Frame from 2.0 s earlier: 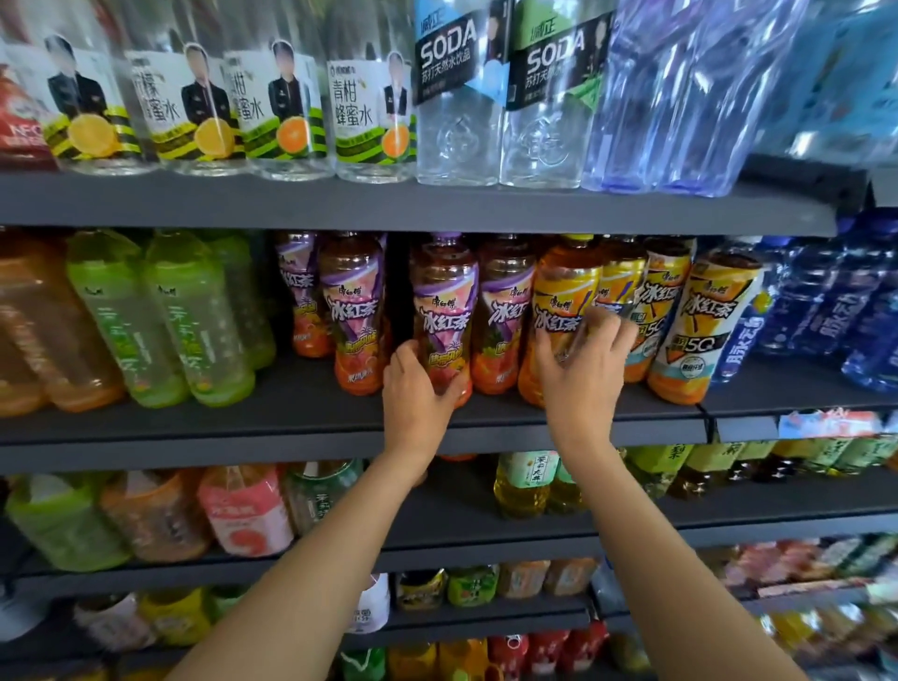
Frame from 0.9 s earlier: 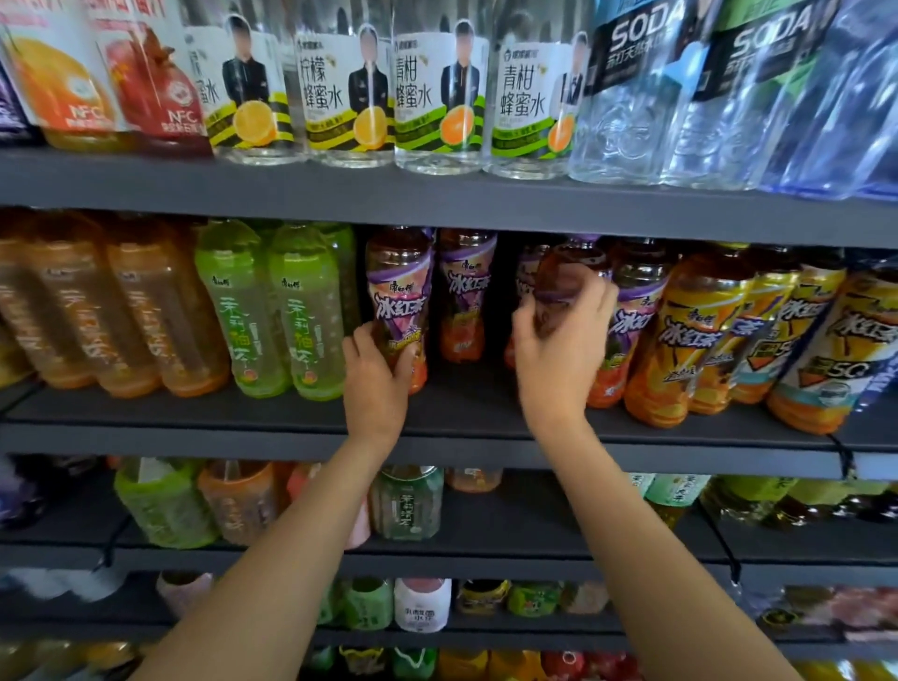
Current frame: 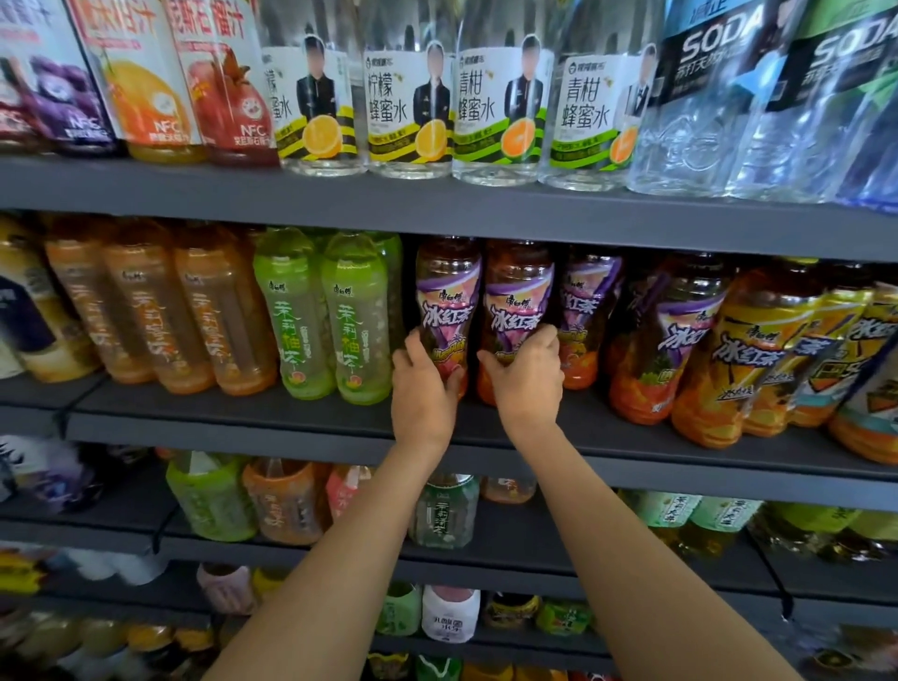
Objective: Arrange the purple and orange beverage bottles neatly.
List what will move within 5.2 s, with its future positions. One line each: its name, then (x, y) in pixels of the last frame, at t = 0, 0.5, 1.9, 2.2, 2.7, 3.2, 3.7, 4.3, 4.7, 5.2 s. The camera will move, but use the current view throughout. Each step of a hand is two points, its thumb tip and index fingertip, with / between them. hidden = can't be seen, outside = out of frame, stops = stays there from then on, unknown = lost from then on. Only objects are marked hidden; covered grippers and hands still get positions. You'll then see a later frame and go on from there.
purple-label iced tea bottle: (671, 341) (671, 341) (672, 325) (635, 328) (576, 325) (570, 328) (570, 328) (567, 320) (568, 321) (559, 321)
purple-label iced tea bottle: (585, 312) (602, 316) (567, 306) (567, 306) hidden hidden hidden hidden hidden hidden
purple-label iced tea bottle: hidden hidden hidden hidden (654, 314) (645, 307) (627, 308) (629, 318) (629, 318) (619, 316)
left hand: (456, 365)/(414, 325) (502, 381)/(476, 349) (518, 360)/(480, 328) (515, 358)/(477, 326) (513, 358)/(474, 326) (514, 358)/(475, 322) (514, 357)/(475, 323) (605, 390)/(574, 359) (596, 372)/(547, 345) (571, 358)/(529, 340)
right hand: (482, 349)/(530, 337) (573, 351)/(620, 333) (632, 360)/(713, 322) (597, 373)/(650, 368) (548, 356)/(585, 356) (626, 352)/(659, 340) (600, 349)/(624, 338) (716, 367)/(788, 353) (721, 384)/(765, 381) (597, 348)/(629, 332)

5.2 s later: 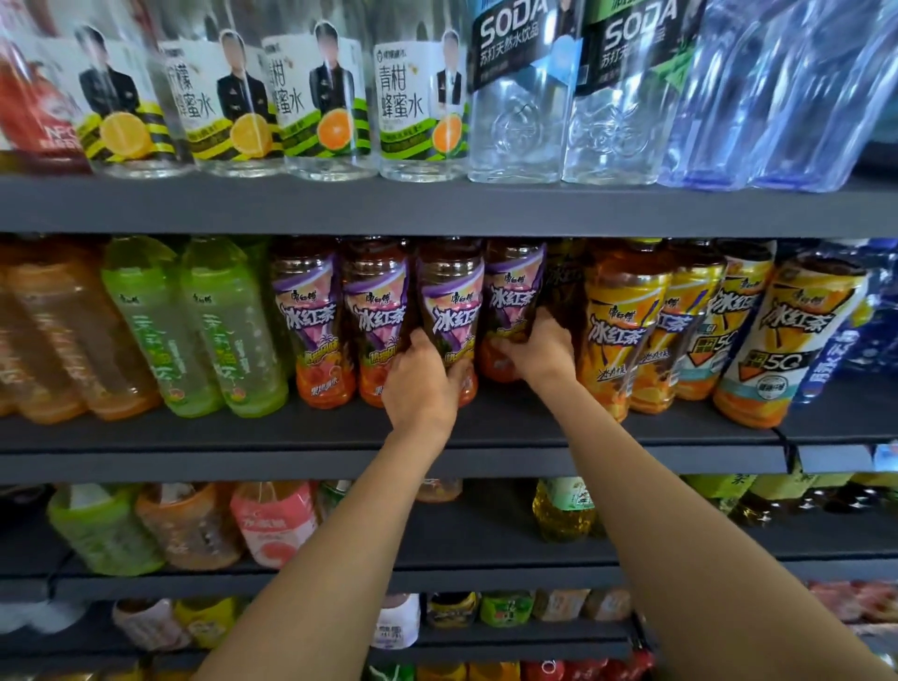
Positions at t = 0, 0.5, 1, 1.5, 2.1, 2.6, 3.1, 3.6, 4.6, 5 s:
purple-label iced tea bottle: (511, 306) (520, 322) (518, 326) (518, 326) (518, 317) (514, 318) (524, 321) stops
yellow-label iced tea bottle: (620, 327) (620, 327) (620, 327) (620, 327) (620, 327) (620, 327) (609, 321) (568, 334) (578, 329) (575, 317)
yellow-label iced tea bottle: (675, 326) (675, 326) (675, 326) (675, 326) (675, 326) (675, 326) (675, 326) (675, 326) (625, 307) (623, 310)
left hand: (461, 352)/(420, 337) (452, 361)/(416, 329) (340, 375)/(290, 359) (334, 363)/(288, 344) (359, 375)/(332, 351) (392, 397)/(375, 355) (567, 373)/(554, 345) (600, 370)/(549, 348) (598, 365)/(551, 348) (588, 351)/(554, 340)
right hand: (491, 340)/(525, 321) (503, 368)/(541, 341) (376, 380)/(414, 333) (366, 379)/(404, 372) (447, 365)/(471, 352) (462, 376)/(492, 364) (585, 373)/(627, 367) (642, 361)/(650, 347) (604, 351)/(621, 350) (610, 355)/(612, 336)

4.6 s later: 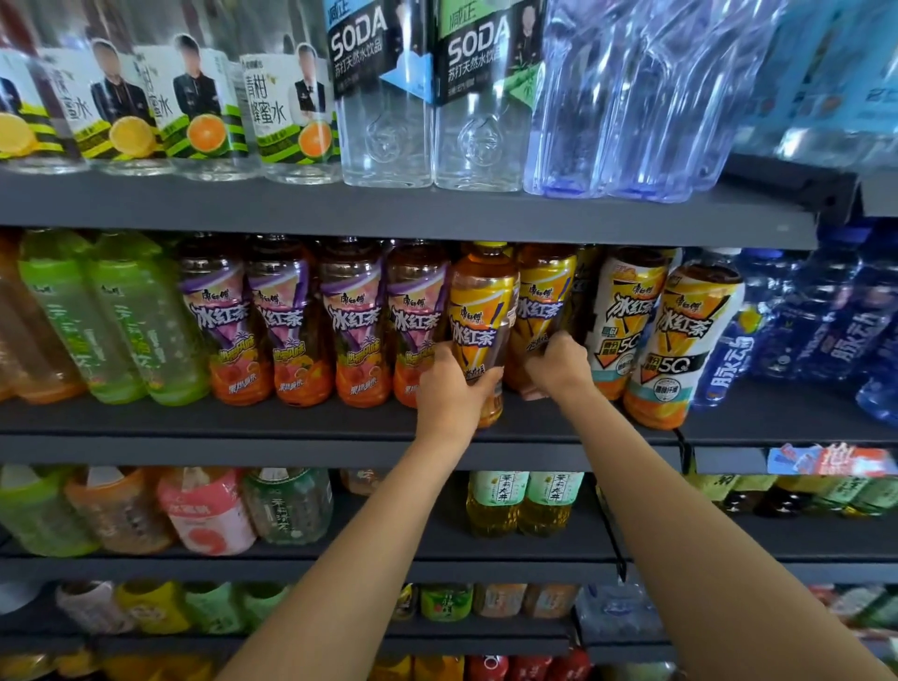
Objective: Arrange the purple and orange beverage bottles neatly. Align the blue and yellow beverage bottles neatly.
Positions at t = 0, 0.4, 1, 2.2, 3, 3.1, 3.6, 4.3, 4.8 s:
yellow-label iced tea bottle: (481, 329) (484, 315) (487, 317) (505, 317) (502, 291) stops
yellow-label iced tea bottle: (540, 309) (540, 312) (533, 311) (547, 329) (507, 341) (507, 341) (506, 343) (511, 341) (547, 327)
yellow-label iced tea bottle: hidden hidden (582, 291) (582, 291) (568, 278) (566, 276) (559, 269) (551, 291) hidden
left hand: (500, 363)/(461, 346) (496, 351)/(468, 339) (494, 346)/(460, 331) (495, 367)/(464, 327) (525, 376)/(499, 335) (523, 376)/(495, 332) (520, 378)/(494, 336) (524, 375)/(499, 340) (548, 363)/(509, 334)
right hand: (518, 351)/(539, 351) (526, 355)/(533, 337) (571, 334)/(579, 338) (524, 384)/(553, 369) (569, 291)/(588, 228) (567, 277)/(585, 229) (560, 284)/(577, 276) (537, 355)/(544, 340) (533, 381)/(551, 353)

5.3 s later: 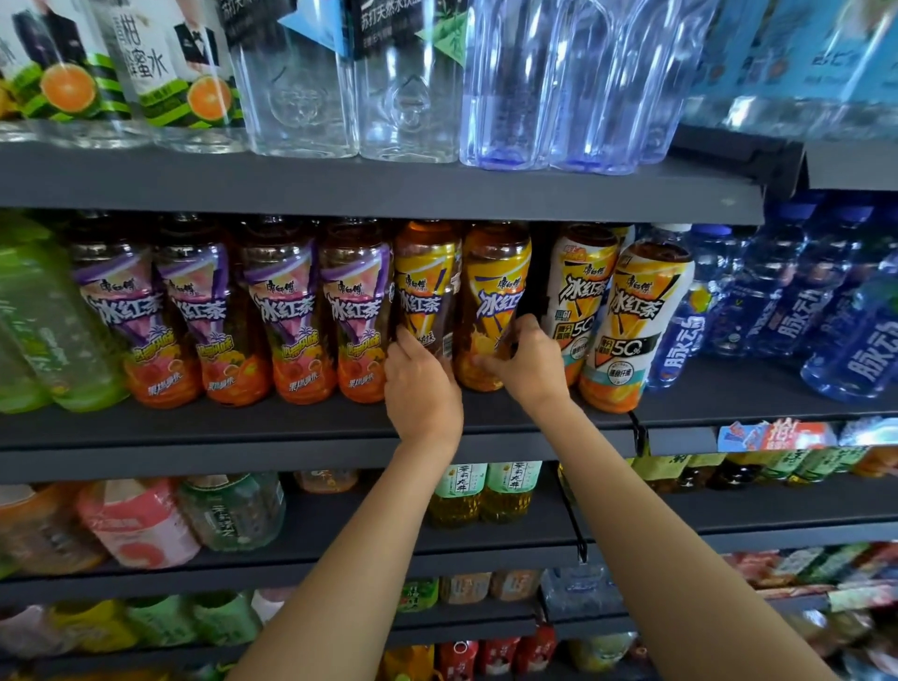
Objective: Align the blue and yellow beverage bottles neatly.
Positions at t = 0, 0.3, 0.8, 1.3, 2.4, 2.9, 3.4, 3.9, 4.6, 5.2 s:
white and yellow iced tea bottle: (634, 320) (634, 320) (634, 320) (634, 320) (634, 320) (634, 320) (644, 304) (555, 311) (544, 297) (542, 293)
white and yellow iced tea bottle: (578, 299) (578, 299) (578, 299) (583, 290) (556, 296) (538, 280) (557, 271) (557, 271) hidden hidden
white and yellow iced tea bottle: hidden hidden hidden hidden (600, 283) (600, 283) (600, 283) (600, 283) (610, 280) (623, 301)
left hand: (441, 353)/(394, 317) (442, 355)/(392, 326) (442, 352)/(392, 333) (509, 360)/(473, 329) (494, 337)/(457, 322) (491, 336)/(453, 315) (490, 338)/(455, 319) (490, 340)/(455, 319) (566, 348)/(508, 319) (552, 344)/(506, 313)
right hand: (472, 356)/(512, 332) (473, 351)/(513, 329) (470, 353)/(510, 326) (558, 300)/(606, 233) (531, 346)/(555, 338) (530, 321)/(546, 309) (594, 312)/(648, 295) (533, 333)/(563, 325) (576, 307)/(616, 291) (582, 339)/(608, 319)

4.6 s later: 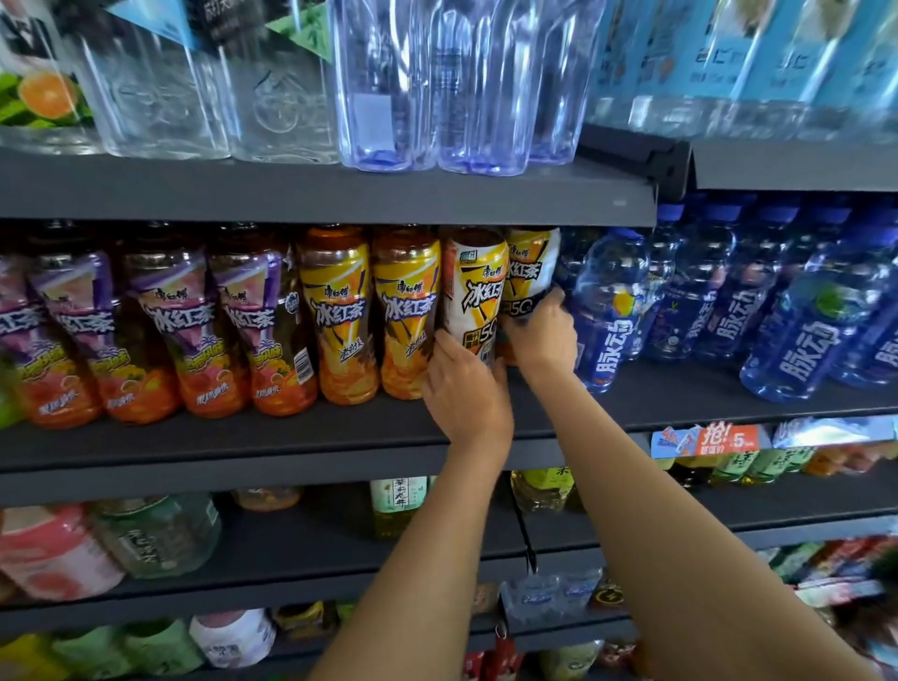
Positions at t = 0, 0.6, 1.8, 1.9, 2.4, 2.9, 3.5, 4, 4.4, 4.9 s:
white and yellow iced tea bottle: (474, 302) (473, 298) (496, 256) (496, 256) (496, 256) (496, 256) (496, 256) (473, 306) stops
white and yellow iced tea bottle: (528, 284) (538, 305) (467, 333) (460, 333) (454, 327) (455, 327) (535, 332) (543, 313) (539, 306) (535, 304)
white and yellow iced tea bottle: hidden hidden (520, 272) (520, 272) (522, 240) (524, 264) (517, 245) hidden hidden hidden
left hand: (495, 354)/(436, 325) (483, 351)/(436, 319) (499, 345)/(448, 319) (488, 344)/(437, 319) (477, 346)/(440, 308) (481, 346)/(443, 313) (557, 348)/(514, 323) (487, 351)/(434, 316) (490, 342)/(439, 324) (489, 344)/(443, 327)
right hand: (506, 312)/(549, 294) (513, 345)/(542, 323) (466, 389)/(475, 357) (507, 352)/(497, 336) (513, 237)/(519, 243) (526, 281)/(549, 268) (557, 357)/(546, 327) (510, 351)/(557, 338) (508, 346)/(553, 330) (503, 343)/(550, 324)

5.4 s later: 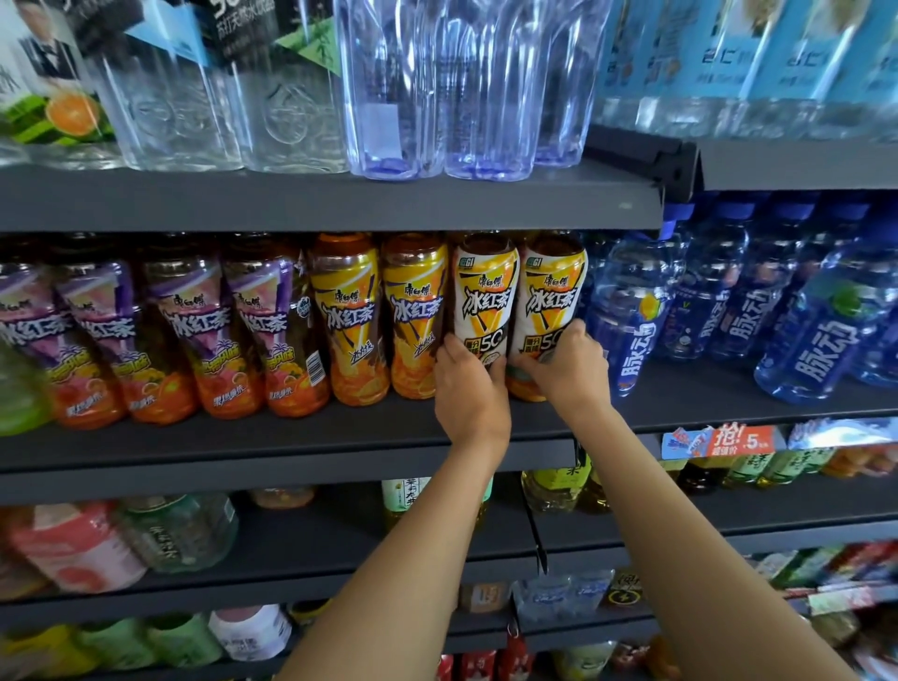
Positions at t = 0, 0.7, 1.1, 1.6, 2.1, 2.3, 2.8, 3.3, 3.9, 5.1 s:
purple-label iced tea bottle: (201, 329) (201, 329) (201, 329) (201, 329) (218, 320) (225, 321) (224, 318) (220, 331) stops
blue Mizone drink bottle: (822, 323) (822, 323) (822, 323) (822, 323) (822, 323) (822, 323) (822, 323) (822, 323) (822, 323) (776, 317)
left hand: (496, 351)/(447, 329) (372, 370)/(319, 345) (371, 356)/(323, 348) (361, 368)/(320, 350) (236, 389)/(195, 379) (230, 393)/(180, 378) (230, 387)/(192, 380) (383, 387)/(363, 358) (576, 368)/(563, 333) (651, 366)/(629, 342)
right hand: (515, 352)/(561, 333) (400, 358)/(440, 355) (409, 368)/(443, 364) (407, 370)/(446, 363) (292, 379)/(328, 382) (281, 378)/(320, 373) (315, 359)/(342, 370) (441, 366)/(458, 370) (594, 360)/(640, 339) (771, 345)/(808, 332)

